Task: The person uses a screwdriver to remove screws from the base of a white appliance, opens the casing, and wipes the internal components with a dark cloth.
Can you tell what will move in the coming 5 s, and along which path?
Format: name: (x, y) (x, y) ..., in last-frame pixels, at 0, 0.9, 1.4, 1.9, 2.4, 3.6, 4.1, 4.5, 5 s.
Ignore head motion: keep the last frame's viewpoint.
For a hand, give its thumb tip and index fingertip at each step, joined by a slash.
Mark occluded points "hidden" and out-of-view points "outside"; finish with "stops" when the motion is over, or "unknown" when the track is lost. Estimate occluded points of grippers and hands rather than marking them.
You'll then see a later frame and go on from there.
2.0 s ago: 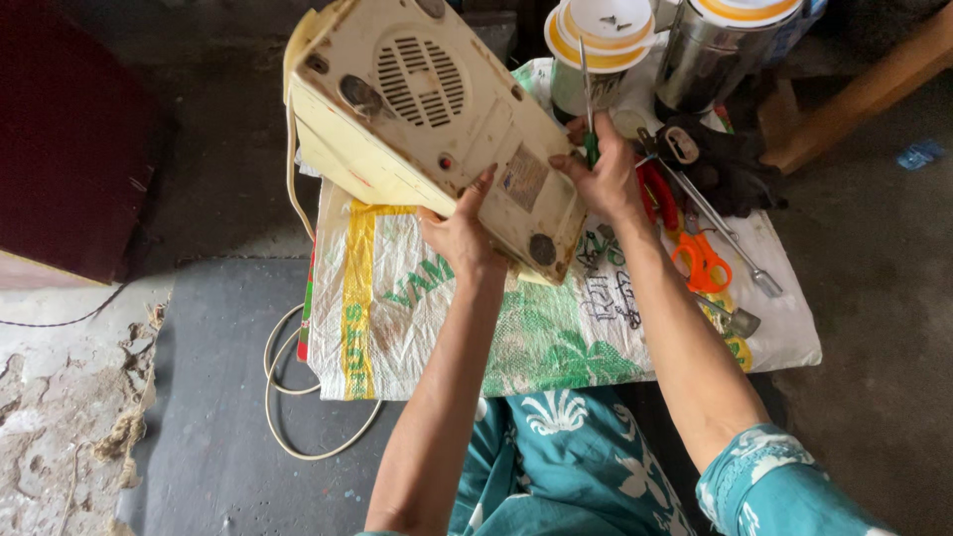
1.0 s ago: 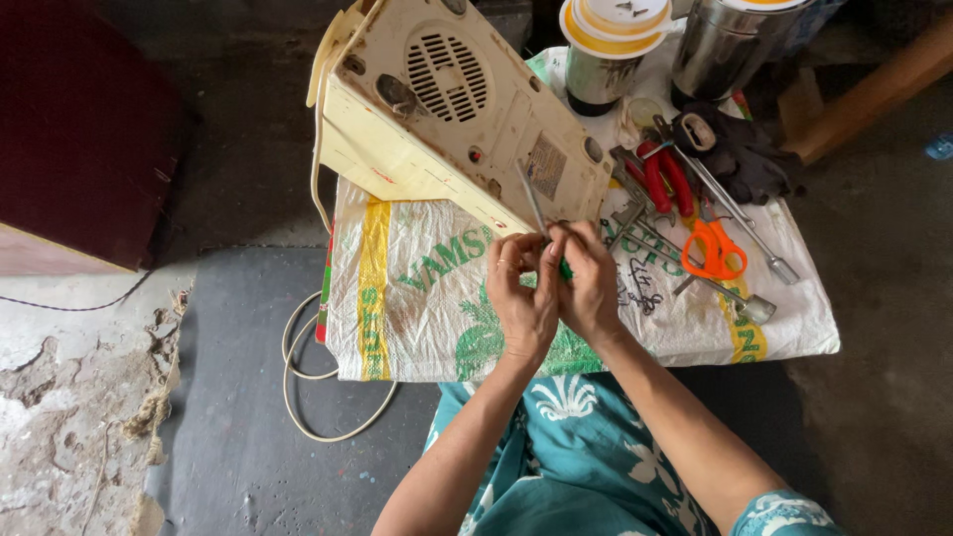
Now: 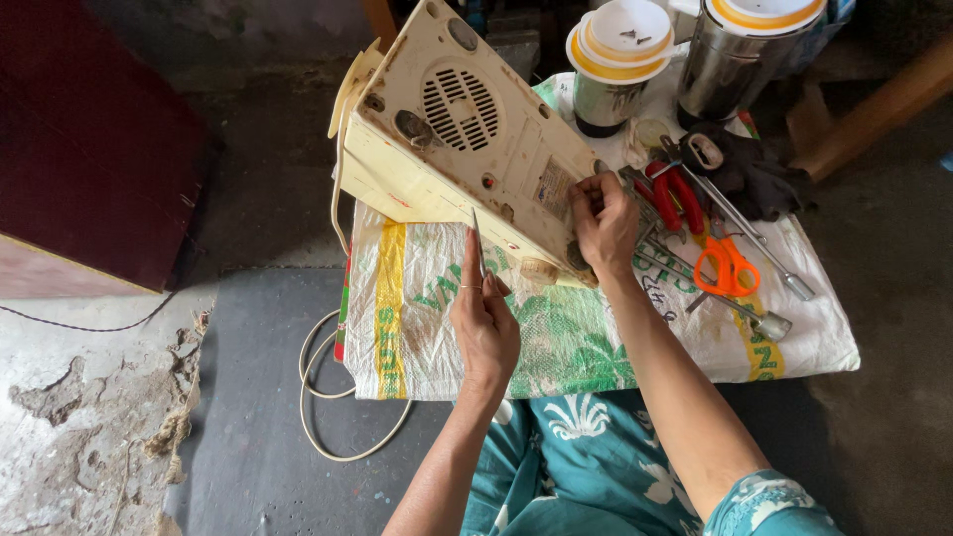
cream appliance housing: (436, 167) (436, 167) (436, 167) (453, 186) (464, 199) (453, 200) (470, 214) (469, 220) (483, 208)
cream vented base plate: (488, 143) (488, 143) (488, 143) (492, 152) (494, 161) (467, 250) (535, 252) stops
green-handled screwdriver: (476, 261) (472, 256) (552, 211) (632, 204) hidden hidden (613, 251) (607, 240) (613, 248)
left hand: (487, 276)/(466, 228) (474, 277)/(467, 229) (555, 195)/(550, 195) (425, 86)/(393, 62) (408, 85)/(378, 53) (370, 255)/(375, 188) (471, 337)/(453, 270) (496, 315)/(436, 193) (491, 272)/(489, 178)
right hand: (575, 187)/(582, 190) (581, 188)/(586, 192) (572, 248)/(566, 230) (629, 223)/(646, 221) (598, 210)/(623, 189) (585, 198)/(595, 146) (604, 184)/(612, 134) (586, 264)/(625, 233) (607, 272)/(634, 251)

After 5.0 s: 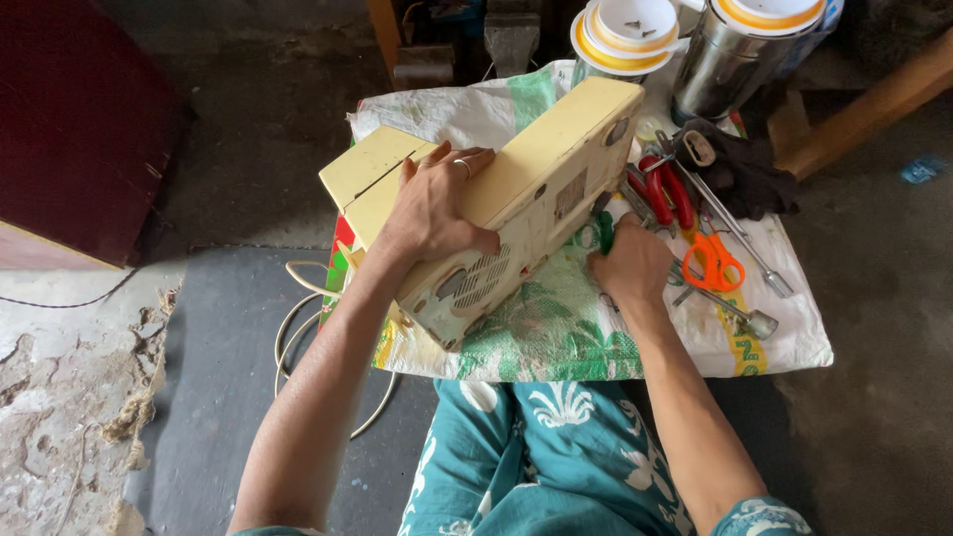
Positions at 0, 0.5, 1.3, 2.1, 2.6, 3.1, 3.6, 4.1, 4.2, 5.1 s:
cream appliance housing: (476, 186) (477, 188) (455, 193) (462, 193) (464, 190) (461, 191) (460, 191) (464, 190) (463, 190) (468, 200)
cream vented base plate: (529, 231) (519, 235) (508, 234) (514, 235) (519, 235) (518, 236) (517, 240) (520, 239) (522, 245) (577, 287)
green-handled screwdriver: (605, 232) (692, 167) (552, 72) (502, 81) (508, 80) (614, 123) (555, 76) (549, 72) (565, 87) (672, 97)
left hand: (484, 252)/(485, 154) (497, 259)/(482, 154) (509, 262)/(481, 145) (512, 245)/(490, 144) (507, 232)/(502, 159) (504, 213)/(509, 166) (514, 216)/(514, 161) (517, 222)/(514, 158) (520, 229)/(513, 157) (517, 243)/(512, 154)
right hand: (597, 257)/(624, 237) (722, 120)/(728, 125) outside/(567, 23) (492, 4)/(479, 28) outside/(476, 16) (656, 116)/(631, 104) (579, 3)/(553, 36) outside/(545, 27) (570, 42)/(541, 56) (721, 72)/(672, 82)

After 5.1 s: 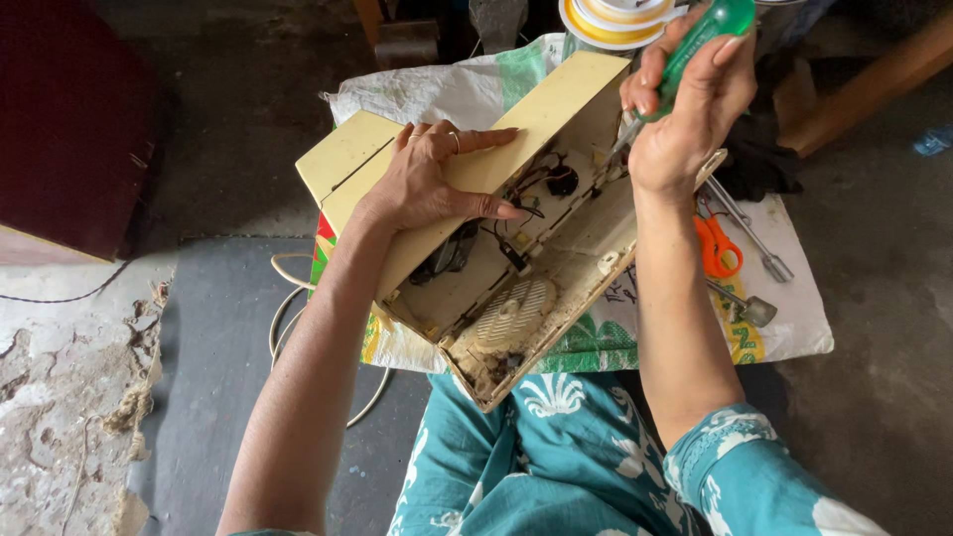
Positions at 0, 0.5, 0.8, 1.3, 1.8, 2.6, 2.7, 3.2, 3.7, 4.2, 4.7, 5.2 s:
cream appliance housing: (462, 186) (468, 189) (464, 183) (455, 187) (478, 175) (467, 185) (469, 180) (472, 179) (464, 183) (454, 148) stops
cream vented base plate: (573, 275) (573, 298) (573, 298) (573, 298) (592, 286) (589, 284) (594, 283) (591, 274) hidden hidden hidden (578, 274)
green-handled screwdriver: (673, 77) (688, 155) (707, 76) (638, 160) (664, 152) stops
left hand: (511, 231)/(506, 138) (509, 224)/(501, 134) (509, 221)/(497, 132) (484, 183)/(465, 124) (338, 155)/(292, 142) (321, 216)/(333, 191) (322, 229)/(331, 202) (349, 255)/(334, 224) (339, 258)/(330, 218) (312, 200)/(324, 169) (373, 257)/(326, 227) (564, 399)/(586, 326)
right hand: (726, 48)/(673, 59) (751, 87)/(710, 95) (693, 30)/(679, 38) (644, 137)/(650, 122) (712, 223)/(729, 213) (651, 217)/(602, 197) (652, 214)/(602, 194) (661, 193)/(611, 171) unknown

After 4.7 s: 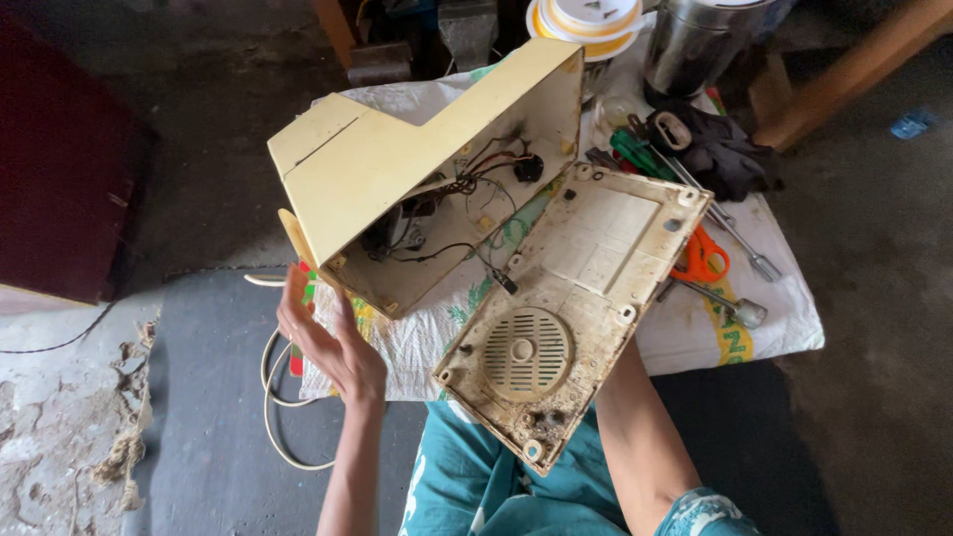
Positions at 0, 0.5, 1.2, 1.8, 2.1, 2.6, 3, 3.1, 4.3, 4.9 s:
cream vented base plate: hidden (558, 292) (539, 292) (533, 294) (537, 302) (530, 302) (527, 311) (525, 307) (507, 315) (505, 310)
dark cloth: (725, 153) (725, 153) (725, 153) (725, 153) (725, 153) (725, 153) (696, 148) (694, 144) (525, 230) (515, 233)
left hand: (346, 289)/(296, 261) (554, 422)/(571, 345) (502, 392)/(545, 335) (513, 409)/(544, 354) (506, 417)/(541, 366) (503, 415)/(540, 363) (521, 415)/(543, 375) (522, 412)/(543, 374) (538, 378)/(453, 288) (538, 373)/(451, 287)

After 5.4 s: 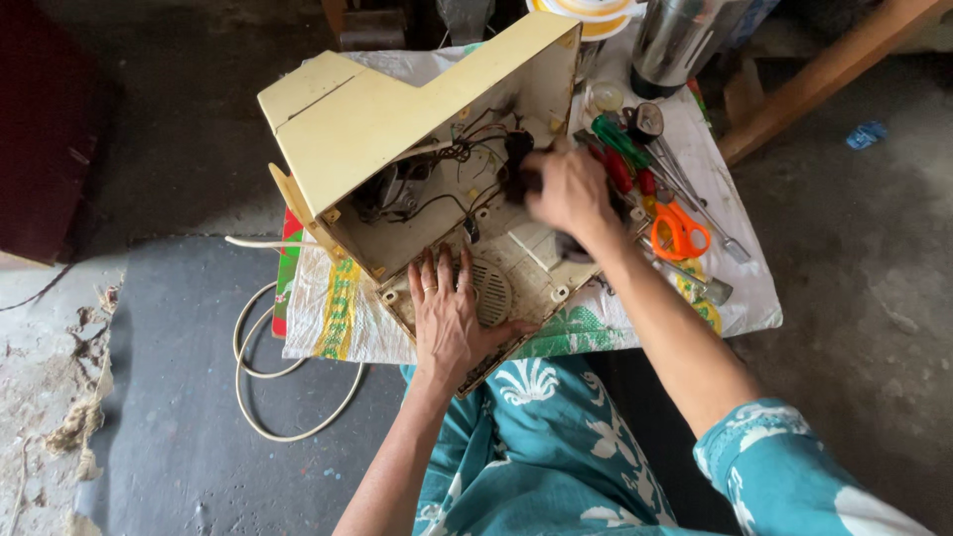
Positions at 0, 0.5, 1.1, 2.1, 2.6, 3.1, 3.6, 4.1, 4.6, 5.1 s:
dark cloth: (539, 191) (516, 207) (652, 132) (525, 276) (523, 264) (511, 253) (512, 250) (579, 137) (515, 193) (545, 194)
right hand: (520, 199)/(511, 180) (522, 214)/(509, 195) (654, 124)/(660, 94) (531, 288)/(518, 256) (547, 278)/(511, 246) (538, 248)/(501, 238) (531, 238)/(500, 232) (579, 153)/(568, 126) (534, 206)/(520, 181) (536, 199)/(530, 181)

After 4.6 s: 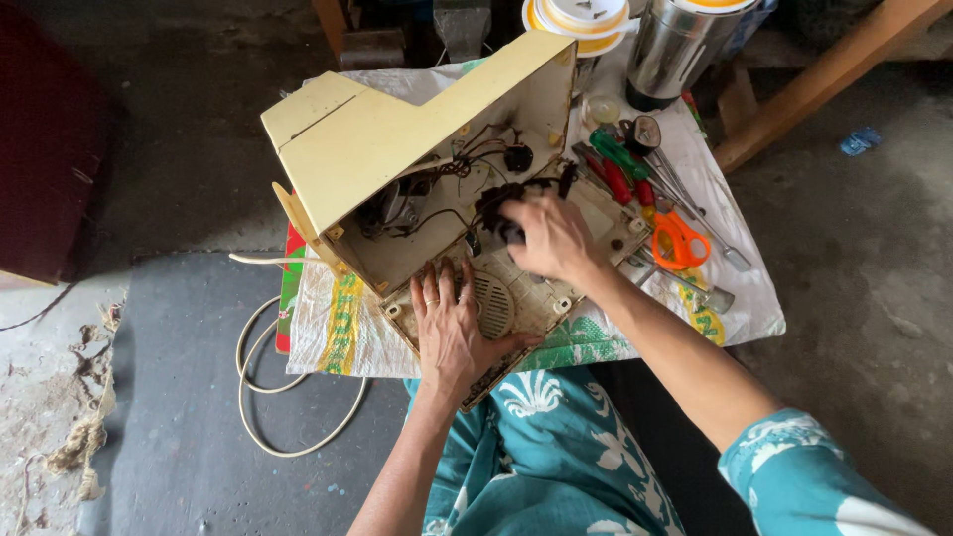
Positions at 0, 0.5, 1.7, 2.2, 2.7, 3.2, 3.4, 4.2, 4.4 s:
dark cloth: (514, 208) (542, 209) (516, 185) (514, 146) (535, 155) (539, 162) (487, 152) (465, 183) (509, 149)
left hand: (537, 341)/(458, 255) (538, 341)/(460, 258) (540, 340)/(461, 256) (542, 342)/(462, 256) (542, 345)/(462, 261) (525, 331)/(469, 264) (468, 206)/(461, 176) (450, 92)/(458, 91) (454, 96)/(458, 92)
right hand: (532, 221)/(519, 196) (535, 214)/(528, 196) (517, 186)/(518, 157) (511, 161)/(515, 114) (546, 152)/(566, 131) (542, 128)/(554, 115) (500, 169)/(501, 143) (486, 184)/(478, 157) (518, 137)/(519, 108)

